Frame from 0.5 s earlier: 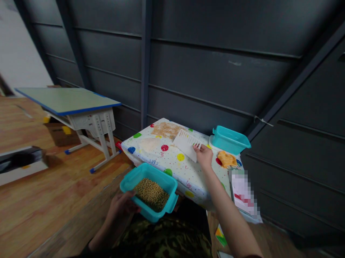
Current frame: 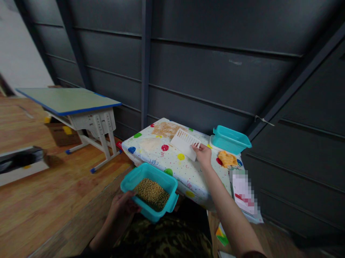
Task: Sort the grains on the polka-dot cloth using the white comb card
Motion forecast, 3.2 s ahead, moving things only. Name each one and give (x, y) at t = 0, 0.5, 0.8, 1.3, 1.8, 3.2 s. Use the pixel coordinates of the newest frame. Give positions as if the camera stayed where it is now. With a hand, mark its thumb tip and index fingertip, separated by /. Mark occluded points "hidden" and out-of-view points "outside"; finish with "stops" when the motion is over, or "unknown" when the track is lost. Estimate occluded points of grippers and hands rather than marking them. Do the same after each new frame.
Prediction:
white slotted comb card: (185, 143) (180, 144) (179, 146) (178, 145) (177, 148) (175, 154)
right hand: (190, 143)/(191, 147) (185, 144)/(189, 146) (185, 146)/(188, 146) (184, 145)/(188, 147) (183, 148)/(186, 148) (181, 154)/(185, 154)

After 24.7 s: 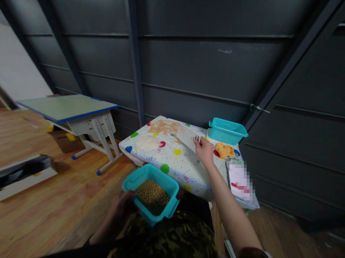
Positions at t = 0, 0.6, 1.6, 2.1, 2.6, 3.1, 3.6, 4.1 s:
white slotted comb card: (188, 138) (188, 140) (184, 139) (188, 141) (188, 147) (187, 153) (181, 161) (190, 147)

